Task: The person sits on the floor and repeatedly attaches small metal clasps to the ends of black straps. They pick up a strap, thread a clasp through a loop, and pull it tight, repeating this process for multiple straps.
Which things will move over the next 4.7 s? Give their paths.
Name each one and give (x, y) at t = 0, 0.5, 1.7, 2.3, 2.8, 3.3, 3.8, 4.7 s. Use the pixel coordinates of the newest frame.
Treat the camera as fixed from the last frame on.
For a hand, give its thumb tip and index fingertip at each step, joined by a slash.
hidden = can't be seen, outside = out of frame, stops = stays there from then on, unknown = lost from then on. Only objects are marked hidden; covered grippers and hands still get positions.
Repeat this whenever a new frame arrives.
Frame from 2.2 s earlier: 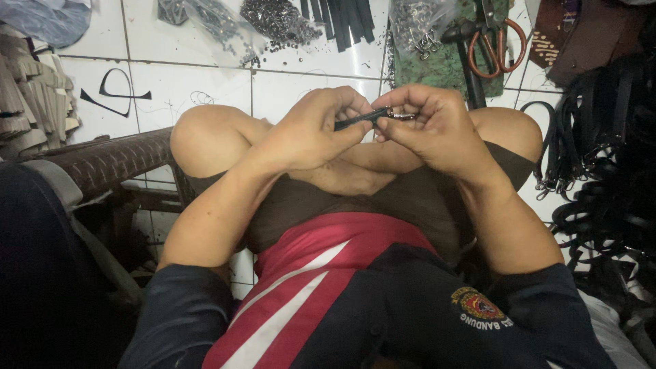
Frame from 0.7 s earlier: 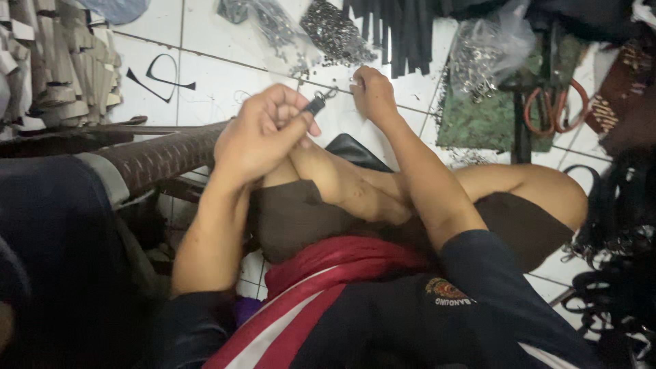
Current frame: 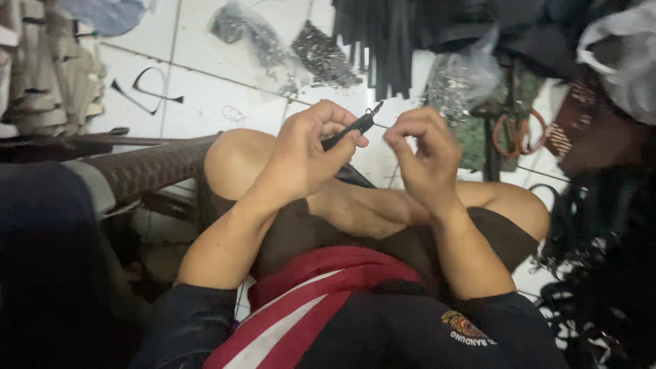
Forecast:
black strap with metal clasp: (354, 128) (400, 181) (419, 195) (412, 202) (346, 162) (376, 162) (642, 234) hidden
left hand: (355, 138)/(357, 128) (409, 185)/(405, 172) (416, 202)/(420, 185) (395, 205)/(400, 198) (405, 216)/(408, 209) (427, 223)/(426, 212) (365, 122)/(363, 101) (346, 108)/(342, 98)
right hand: (383, 132)/(389, 133) (416, 182)/(422, 181) (424, 197)/(437, 175) (403, 206)/(403, 198) (402, 209)/(398, 208) (410, 211)/(410, 208) outside (406, 66)/(412, 70)

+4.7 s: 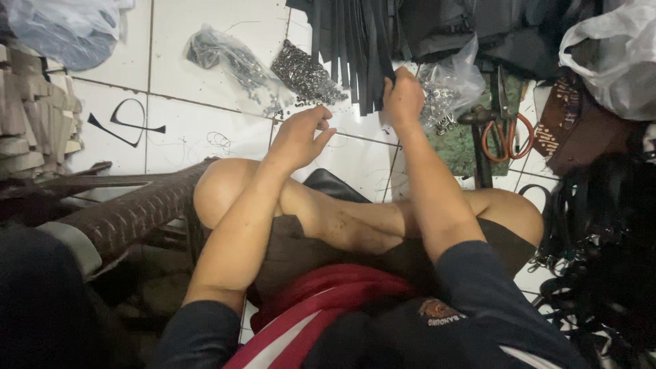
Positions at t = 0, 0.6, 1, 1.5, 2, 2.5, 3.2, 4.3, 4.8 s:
black strap: (391, 82) (411, 228) (308, 186) (347, 163) (342, 168) (354, 187) (371, 206) (313, 162) (310, 152)
small metal clasp: hidden hidden hidden hidden (444, 127) (440, 163) (404, 200) hidden hidden
left hand: (333, 131)/(328, 121) (396, 246)/(395, 228) (297, 213)/(303, 199) (330, 187)/(344, 166) (333, 184)/(341, 168) (344, 201)/(354, 188) (362, 214)/(376, 209) (306, 174)/(313, 170) (308, 159)/(309, 156)
right hand: (390, 79)/(396, 83) (448, 235)/(423, 217) (407, 129)/(408, 127) (440, 130)/(448, 122) (449, 134)/(446, 128) (442, 181)/(451, 138) (411, 197)/(405, 187) (353, 110)/(349, 100) (343, 102)/(346, 101)

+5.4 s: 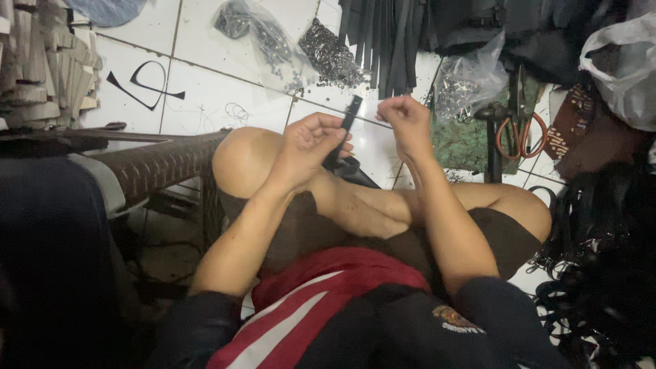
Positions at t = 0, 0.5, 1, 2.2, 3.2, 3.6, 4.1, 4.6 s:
black strap: (344, 125) (427, 166) (434, 179) (434, 184) (432, 190) (411, 198) stops
small metal clasp: (392, 117) (426, 151) (436, 161) (435, 175) (437, 182) (441, 198) stops
left hand: (343, 134)/(343, 125) (415, 185)/(417, 174) (422, 198)/(427, 186) (422, 199)/(423, 189) (420, 196)/(426, 191) (422, 205)/(424, 205) (420, 206)/(427, 200) (419, 209)/(427, 200)
right hand: (381, 108)/(383, 103) (423, 168)/(429, 160) (430, 177)/(434, 171) (426, 186)/(432, 178) (455, 185)/(445, 180) (421, 202)/(425, 186) (429, 201)/(428, 188) (429, 202)/(426, 187)

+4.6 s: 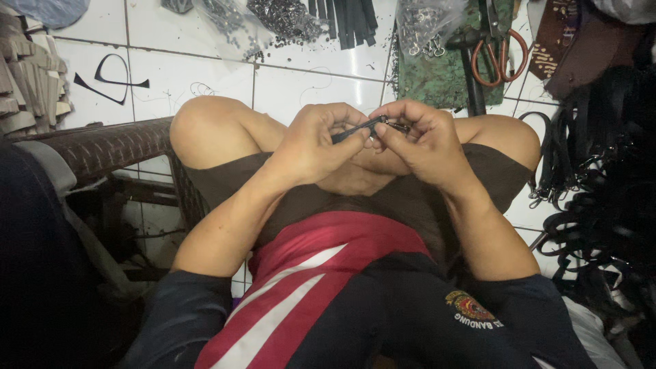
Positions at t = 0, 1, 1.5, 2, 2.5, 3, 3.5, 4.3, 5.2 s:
black strap: (357, 129) (359, 130) (341, 100) (272, 101) (344, 115) (343, 123) stops
small metal clasp: (395, 124) (397, 127) (483, 89) (400, 84) (385, 107) (384, 115) (380, 113) (382, 117) (381, 120)
left hand: (367, 137)/(376, 128) (372, 131)/(375, 129) (227, 108)/(216, 117) (181, 190)/(204, 116) (328, 119)/(331, 130) (342, 117)/(327, 131) (344, 119)/(326, 133) (349, 131)/(352, 124) (353, 129)/(356, 124)
right hand: (377, 128)/(373, 113) (376, 130)/(370, 115) (476, 89)/(470, 85) (385, 90)/(382, 80) (374, 108)/(368, 99) (371, 113)/(363, 104) (369, 119)/(365, 107) (362, 128)/(362, 106) (363, 128)/(357, 112)

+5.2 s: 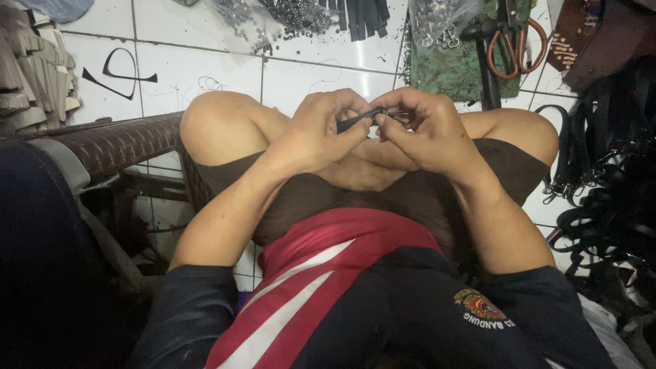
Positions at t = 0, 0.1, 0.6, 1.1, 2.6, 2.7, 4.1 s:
black strap: (357, 120) (357, 119) (358, 114) (357, 109) outside (313, 13) (284, 125)
small metal clasp: (397, 114) (397, 114) (401, 110) (399, 105) outside outside (414, 82)
left hand: (368, 123)/(370, 117) (370, 122)/(371, 117) (369, 120)/(377, 113) (367, 113)/(372, 106) (289, 5)/(285, 6) (314, 22)/(316, 14) (392, 118)/(399, 100)
right hand: (378, 121)/(372, 105) (377, 121)/(372, 104) (382, 122)/(378, 102) (375, 116)/(375, 96) (337, 40)/(342, 32) (352, 44)/(358, 32) (402, 106)/(422, 85)

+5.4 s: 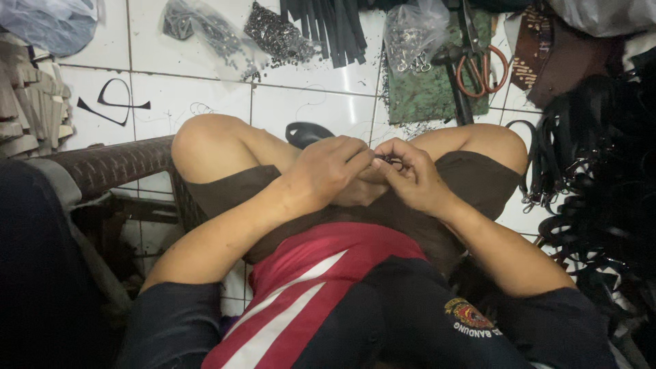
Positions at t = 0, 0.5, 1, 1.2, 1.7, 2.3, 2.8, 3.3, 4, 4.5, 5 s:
black strap: (305, 127) (334, 118) (608, 143) (611, 119) hidden hidden hidden hidden hidden hidden hidden
black strap: hidden hidden hidden hidden hidden (349, 13) (252, 99) (266, 102) (284, 89) (324, 75) (352, 98)
left hand: (361, 160)/(368, 157) (370, 168)/(379, 157) (376, 119)/(381, 95) (323, 88)/(318, 70) (290, 63)/(286, 50) (293, 55)/(291, 47) (230, 21)/(246, 28) (267, 62)/(267, 56) (290, 60)/(296, 55) (312, 88)/(324, 82) (344, 113)/(354, 105)
right hand: (374, 166)/(372, 159) (376, 165)/(376, 158) (554, 120)/(555, 115) (621, 117)/(631, 116) (540, 73)/(545, 70) (349, 30)/(353, 25) (302, 189)/(310, 191) (324, 70)/(322, 63) (330, 74)/(334, 67) (349, 96)/(355, 84) (370, 114)/(383, 106)

